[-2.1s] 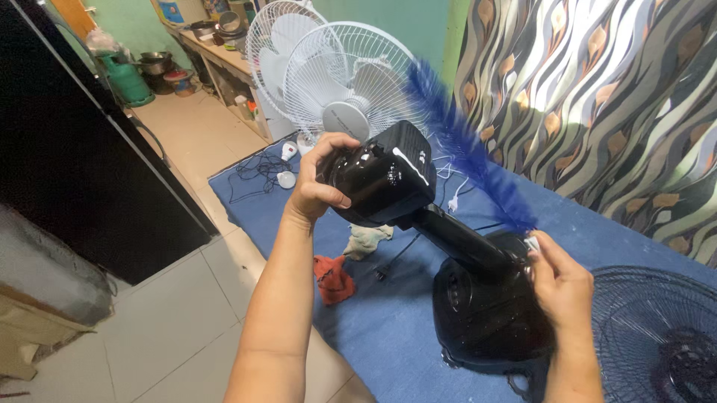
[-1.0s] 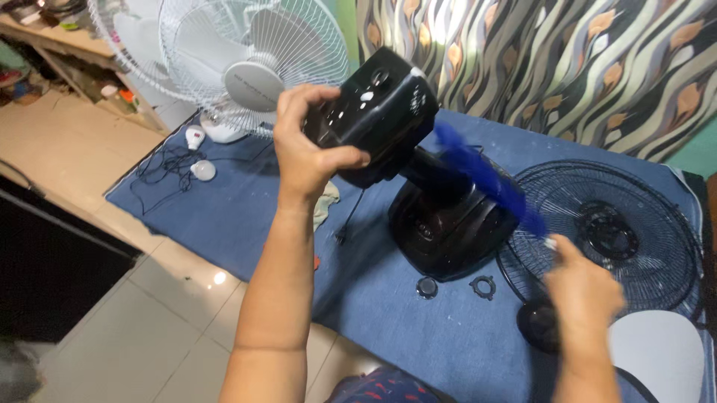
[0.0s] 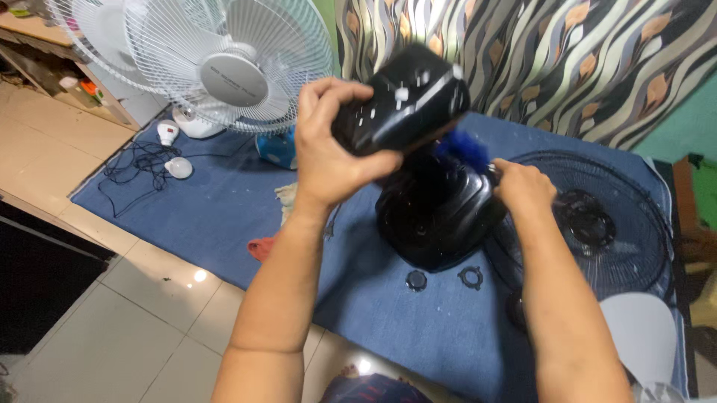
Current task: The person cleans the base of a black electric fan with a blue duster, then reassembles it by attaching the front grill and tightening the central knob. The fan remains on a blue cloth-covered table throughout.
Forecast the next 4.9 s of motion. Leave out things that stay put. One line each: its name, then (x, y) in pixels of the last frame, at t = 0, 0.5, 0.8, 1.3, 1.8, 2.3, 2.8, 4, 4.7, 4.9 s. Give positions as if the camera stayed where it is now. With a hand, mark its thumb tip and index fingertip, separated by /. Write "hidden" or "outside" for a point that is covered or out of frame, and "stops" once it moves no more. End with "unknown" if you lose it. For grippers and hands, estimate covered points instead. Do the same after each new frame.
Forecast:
black fan body (base, neck and motor): (423, 162) (441, 138) (453, 139) (445, 130) (443, 143) stops
blue duster with white handle: (465, 151) (462, 196) (460, 190) (457, 188) (451, 205) (442, 230) (445, 240) (403, 183) (403, 151) (383, 187)
left hand: (391, 154)/(366, 96) (462, 72)/(434, 30) (500, 59)/(468, 7) (480, 41)/(463, 5) (389, 164)/(375, 154) (390, 220)/(383, 201) (386, 224)/(382, 201) (380, 222)/(383, 204) (373, 220)/(378, 206) (366, 209)/(368, 197)
right hand: (496, 190)/(494, 161) (450, 262)/(457, 249) (443, 246)/(447, 236) (441, 242)/(449, 229) (425, 263)/(425, 262) (419, 291)/(424, 282) (481, 322)/(483, 295) (390, 233)/(397, 219) (393, 193)/(397, 182) (395, 239)/(396, 226)

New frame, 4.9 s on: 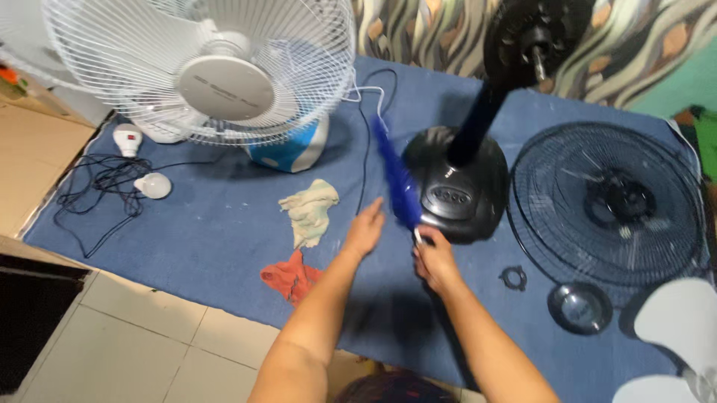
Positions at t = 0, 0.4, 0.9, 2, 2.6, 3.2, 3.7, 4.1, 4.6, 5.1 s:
black fan body (base, neck and motor): (473, 132) (473, 132) (473, 132) (478, 112) (487, 145) (466, 143) (471, 148) (477, 133) (479, 124) (486, 122)
blue duster with white handle: (399, 185) (458, 243) (471, 228) (554, 186) (589, 189) (513, 182) (562, 162) (619, 165) (532, 255) (547, 328)
left hand: (383, 212)/(381, 197) (391, 200)/(389, 194) (398, 192)/(395, 192) (489, 121)/(469, 109) (491, 96)/(485, 104) (480, 134)/(482, 142) (489, 128)/(492, 138) (483, 117)/(487, 128) (501, 94)/(505, 108) (509, 92)/(513, 107)
right hand: (420, 242)/(419, 227) (541, 281)/(524, 266) (555, 258)/(539, 244) (586, 267)/(583, 249) (561, 274)/(562, 260) (529, 288)/(526, 276) (691, 259)/(675, 241) (686, 277)/(688, 252) (590, 357)/(583, 340) outside/(662, 385)

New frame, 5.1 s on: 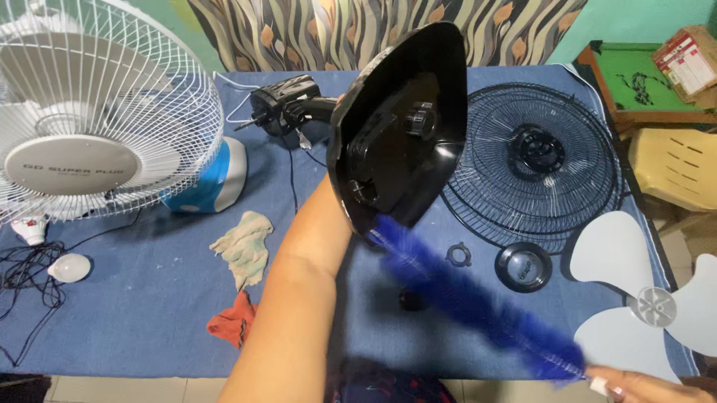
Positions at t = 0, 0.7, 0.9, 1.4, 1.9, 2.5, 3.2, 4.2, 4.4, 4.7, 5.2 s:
black fan body (base, neck and motor): (375, 129) (379, 130) (383, 123) (382, 125) (376, 129) (382, 135) (369, 150) (385, 153) (386, 156) (373, 163) (380, 174)
blue duster with white handle: (487, 308) (473, 256) (426, 213) (436, 248) (460, 167) (460, 194) (501, 221) (473, 217) (453, 208) (444, 209) (446, 208)
left hand: (390, 94)/(403, 105) (374, 87)/(391, 99) (376, 87)/(393, 99) (361, 88)/(379, 100) (375, 95)/(376, 105) (365, 103)/(369, 113) (369, 118)/(347, 126) (400, 146)/(366, 135) (400, 155)/(368, 142) (389, 161)/(356, 148) (395, 162)/(361, 151)
right hand: (599, 354)/(592, 337) (579, 341)/(571, 328) (486, 314)/(483, 305) (513, 322)/(509, 313) (456, 281)/(456, 268) (486, 289)/(488, 280) (510, 313)/(513, 301) (479, 304)/(479, 290) (463, 291)/(463, 276) (455, 288)/(452, 273) (456, 281)/(456, 265)

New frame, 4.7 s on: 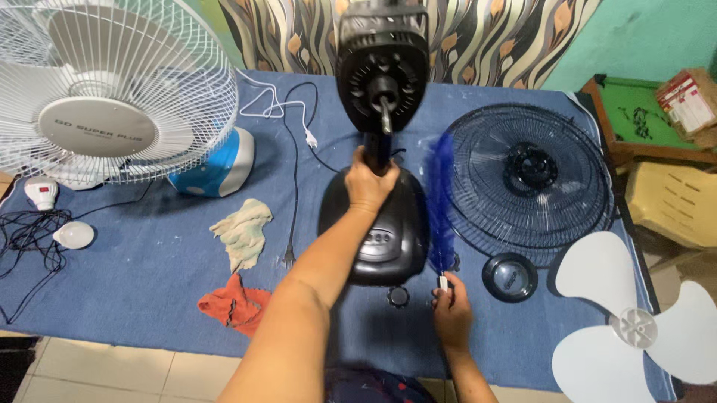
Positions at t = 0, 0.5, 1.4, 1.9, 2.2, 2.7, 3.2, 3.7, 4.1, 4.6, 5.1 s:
blue duster with white handle: (441, 210) (444, 210) (413, 259) (332, 257) (287, 247) (169, 237) (167, 267) stops
left hand: (392, 160)/(362, 145) (398, 161)/(367, 148) (395, 250)/(366, 222) (342, 271)/(306, 243) (302, 274)/(272, 237) (184, 270)/(165, 240) (286, 254)/(285, 231) (337, 220)/(339, 209) (336, 178)/(329, 175) (362, 142)/(354, 143) (370, 169)/(376, 163)
right hand: (446, 287)/(445, 274) (448, 281)/(449, 267) (416, 350)/(419, 332) (339, 347)/(342, 329) (287, 335)/(292, 314) (246, 316)/(243, 300) (306, 249)/(308, 232) (379, 218)/(375, 207) (412, 166)/(405, 165) (409, 131)/(399, 129) (407, 113)/(397, 111)

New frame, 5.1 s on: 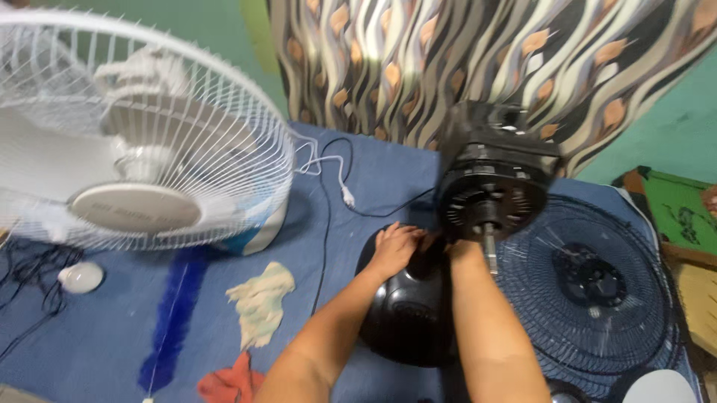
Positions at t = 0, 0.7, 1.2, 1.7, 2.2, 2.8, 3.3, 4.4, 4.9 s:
black front fan grill with ring centre: (585, 278) (585, 278) (585, 278) (585, 278) (585, 278) (595, 273) (600, 258) (615, 273) (635, 268)
left hand: (415, 239)/(421, 232) (413, 208)/(401, 190) (433, 248)/(432, 233) (468, 301)/(462, 287) (493, 287)/(483, 293) (493, 262)/(497, 279) (494, 244)/(509, 250) (484, 273)/(481, 277) (476, 294)/(474, 283)
right hand: (467, 186)/(454, 180) (448, 262)/(445, 256) (488, 275)/(465, 255) (518, 300)/(492, 280) (532, 340)/(572, 323) (519, 353)/(569, 315) (562, 333)/(608, 319) (583, 336)/(616, 317) (623, 341)/(661, 319)

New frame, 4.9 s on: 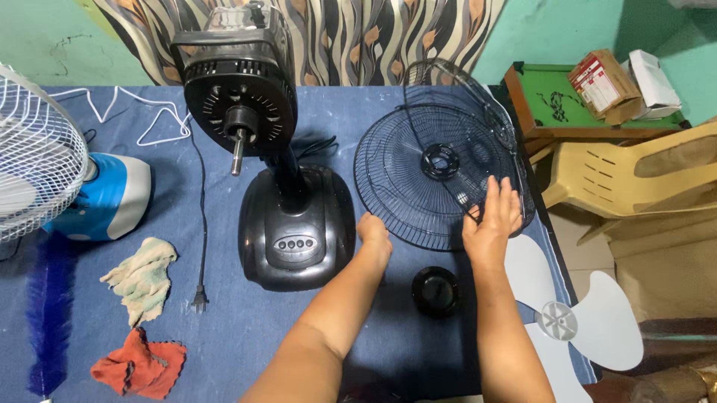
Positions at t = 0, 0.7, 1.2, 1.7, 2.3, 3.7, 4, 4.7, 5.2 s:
black front fan grill with ring centre: (473, 146) (480, 141) (472, 137) (475, 142) (470, 140) (456, 148) (452, 153) (453, 175) (453, 175)
black rear fan grill with perforated hub: (438, 167) (438, 167) (438, 167) (438, 167) (438, 167) (404, 346) (392, 308) (480, 105) (529, 84)
left hand: (376, 218)/(374, 210) (415, 178)/(415, 170) (465, 176)/(468, 164) (401, 183)/(406, 186) (378, 176)/(389, 193) (303, 348)/(337, 361) (317, 288)/(345, 303) (488, 45)/(490, 54) (420, 48)/(381, 34)
right hand: (472, 210)/(490, 180) (484, 214)/(499, 179) (461, 222)/(510, 187) (489, 229)/(509, 192) (485, 221)/(501, 185) (439, 220)/(447, 189) (440, 229)/(456, 194) (514, 216)/(510, 207) (531, 195)/(525, 182)

